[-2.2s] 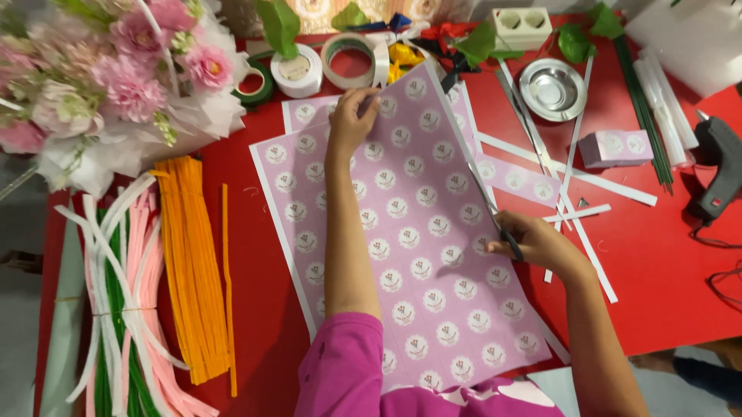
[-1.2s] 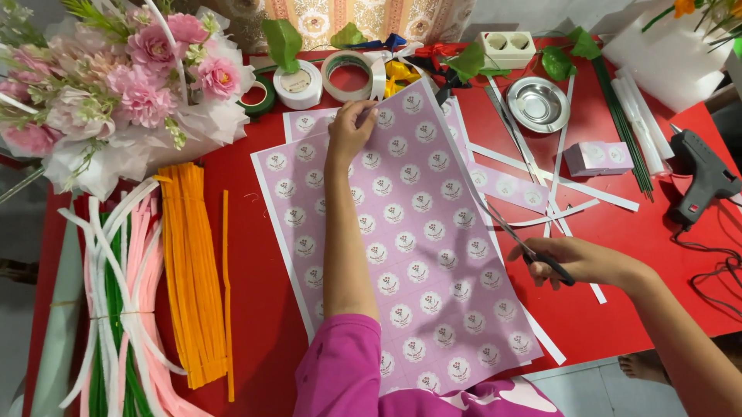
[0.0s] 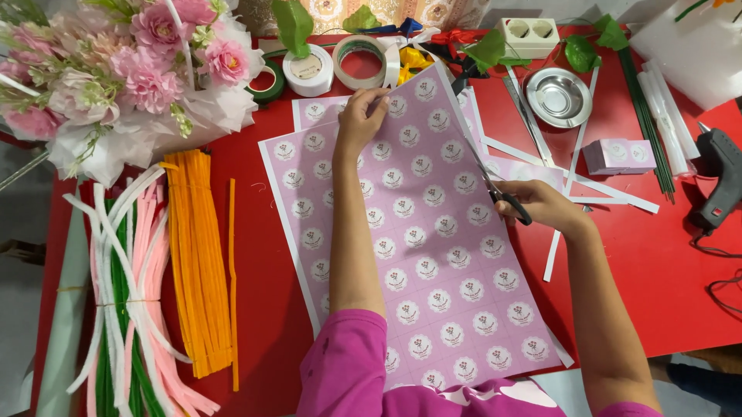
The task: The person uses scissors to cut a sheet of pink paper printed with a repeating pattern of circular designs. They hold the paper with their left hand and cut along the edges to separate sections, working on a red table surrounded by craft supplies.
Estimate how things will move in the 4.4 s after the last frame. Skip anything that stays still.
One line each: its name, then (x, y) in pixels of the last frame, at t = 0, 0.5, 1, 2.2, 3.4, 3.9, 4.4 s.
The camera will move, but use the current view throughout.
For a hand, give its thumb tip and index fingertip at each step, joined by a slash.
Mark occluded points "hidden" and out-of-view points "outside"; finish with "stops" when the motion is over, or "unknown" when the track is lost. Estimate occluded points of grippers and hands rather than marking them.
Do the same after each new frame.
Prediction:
right hand: (492, 207)/(486, 189) (488, 204)/(486, 205) (487, 199)/(503, 212) (485, 209)/(485, 211) (485, 205)/(499, 216) (486, 207)/(496, 215) (487, 205)/(492, 215)

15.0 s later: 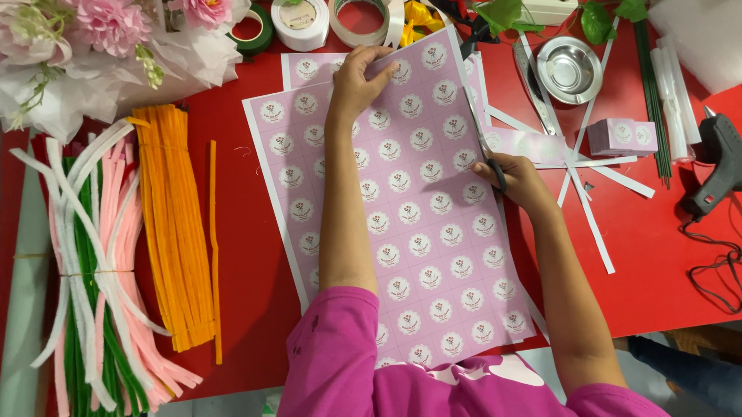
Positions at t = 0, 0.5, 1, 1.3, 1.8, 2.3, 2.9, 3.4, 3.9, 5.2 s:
black-handled scissors: (486, 149) (485, 148) (486, 146) (491, 154) (477, 125) (475, 122) stops
right hand: (474, 167)/(498, 181) (474, 166)/(491, 179) (477, 169)/(477, 172) (487, 175)/(500, 187) (470, 141)/(487, 155) (466, 139)/(477, 151) (464, 131)/(487, 145) stops

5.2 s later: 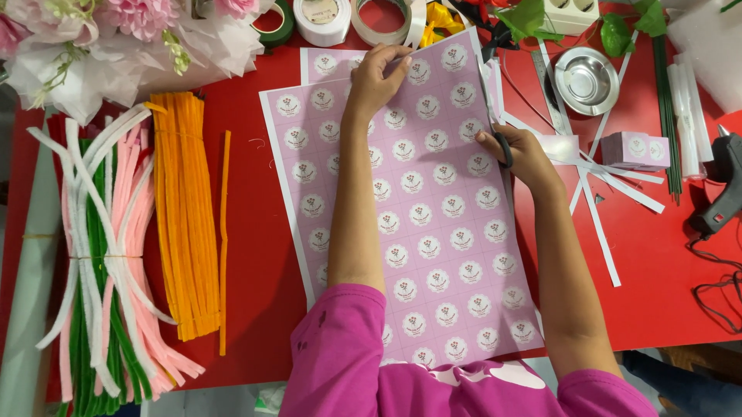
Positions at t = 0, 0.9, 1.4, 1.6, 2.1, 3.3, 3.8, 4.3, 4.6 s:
pink printed label sheet: (431, 211) (431, 211) (430, 212) (429, 212) (429, 213) (406, 205) (406, 205) (397, 169) (408, 172)
black-handled scissors: (493, 124) (492, 125) (490, 126) (491, 126) (491, 125) (489, 111) (500, 129) (503, 127) (509, 127)
right hand: (477, 135)/(506, 151) (475, 137)/(509, 151) (475, 137)/(508, 150) (475, 137)/(505, 152) (475, 138)/(507, 152) (474, 123)/(482, 135) (484, 136)/(496, 155) (482, 146)/(488, 138) (487, 144)/(486, 132)

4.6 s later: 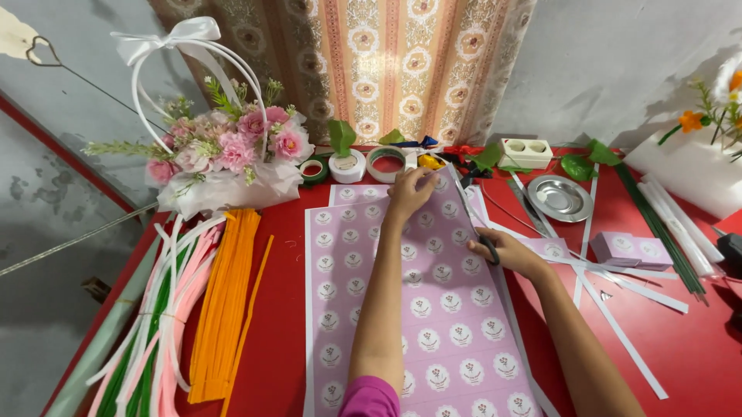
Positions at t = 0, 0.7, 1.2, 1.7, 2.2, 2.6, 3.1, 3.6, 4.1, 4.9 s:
pink printed label sheet: (417, 290) (428, 303) (427, 308) stops
black-handled scissors: (478, 234) (475, 218) stops
left hand: (438, 178)/(433, 175) (443, 198)/(443, 178) stops
right hand: (459, 246)/(463, 241) (468, 226)/(474, 239) (462, 232)/(476, 245) (465, 225)/(478, 242) stops

